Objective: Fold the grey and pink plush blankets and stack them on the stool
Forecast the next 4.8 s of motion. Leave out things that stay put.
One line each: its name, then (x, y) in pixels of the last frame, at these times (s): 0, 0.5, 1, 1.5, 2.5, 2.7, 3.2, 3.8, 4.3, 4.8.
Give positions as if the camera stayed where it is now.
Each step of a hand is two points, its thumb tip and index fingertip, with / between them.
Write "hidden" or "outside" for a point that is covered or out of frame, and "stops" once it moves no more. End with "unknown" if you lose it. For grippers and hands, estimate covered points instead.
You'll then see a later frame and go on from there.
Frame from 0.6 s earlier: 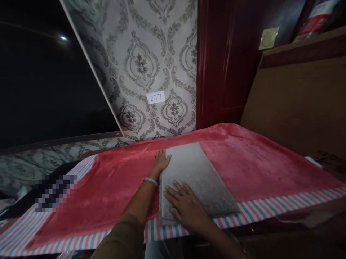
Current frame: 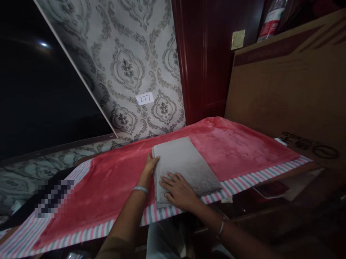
grey plush blanket: (181, 168) (180, 168) (181, 167) (181, 165) (178, 166) (174, 170) (156, 163) (171, 176) stops
right hand: (164, 196)/(158, 184) (178, 199)/(171, 181) (179, 197)/(172, 178) (183, 193)/(170, 179) (205, 182)/(200, 158) (184, 187)/(183, 156) (157, 150)/(154, 147) (195, 153)/(192, 155) (193, 154)/(191, 149) (193, 155)/(195, 145)

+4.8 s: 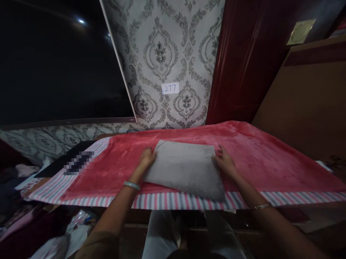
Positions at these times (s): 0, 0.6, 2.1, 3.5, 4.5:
left hand: (161, 152)/(158, 149) (174, 151)/(170, 144) (171, 151)/(167, 143) (182, 169)/(180, 157) (184, 157)/(183, 148)
right hand: (211, 155)/(214, 145) (185, 159)/(187, 150) (195, 151)/(199, 145) (202, 163)/(197, 155) (201, 152)/(201, 143)

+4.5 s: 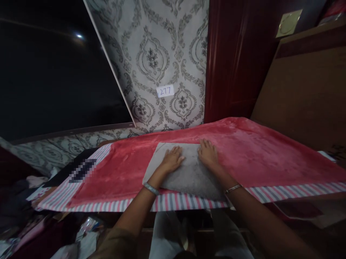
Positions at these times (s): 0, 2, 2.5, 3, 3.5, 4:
grey plush blanket: (184, 169) (182, 165) (182, 159) (195, 174) stops
right hand: (199, 151)/(199, 142) (212, 160)/(212, 163) (207, 145)/(205, 142) (218, 144)/(218, 139) (250, 168)/(256, 164) (228, 173)/(228, 170)

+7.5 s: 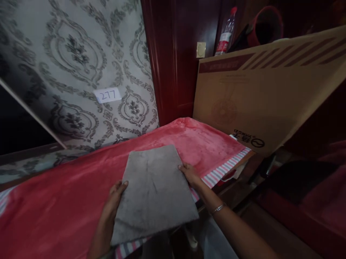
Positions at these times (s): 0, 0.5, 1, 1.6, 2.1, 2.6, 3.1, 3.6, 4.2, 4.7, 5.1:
grey plush blanket: (154, 190) (153, 189) (198, 178) hidden outside outside outside outside stops
left hand: (129, 181)/(126, 181) (120, 197)/(121, 188) (179, 149)/(170, 130) outside outside outside outside outside outside (246, 150)/(244, 136) (144, 184)/(142, 172)
right hand: (177, 166)/(175, 168) (177, 167)/(176, 156) (264, 171)/(252, 141) unknown

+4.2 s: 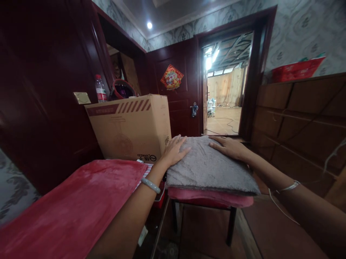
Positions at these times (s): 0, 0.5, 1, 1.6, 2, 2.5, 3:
left hand: (190, 149)/(188, 138) (133, 182)/(131, 169) outside unknown

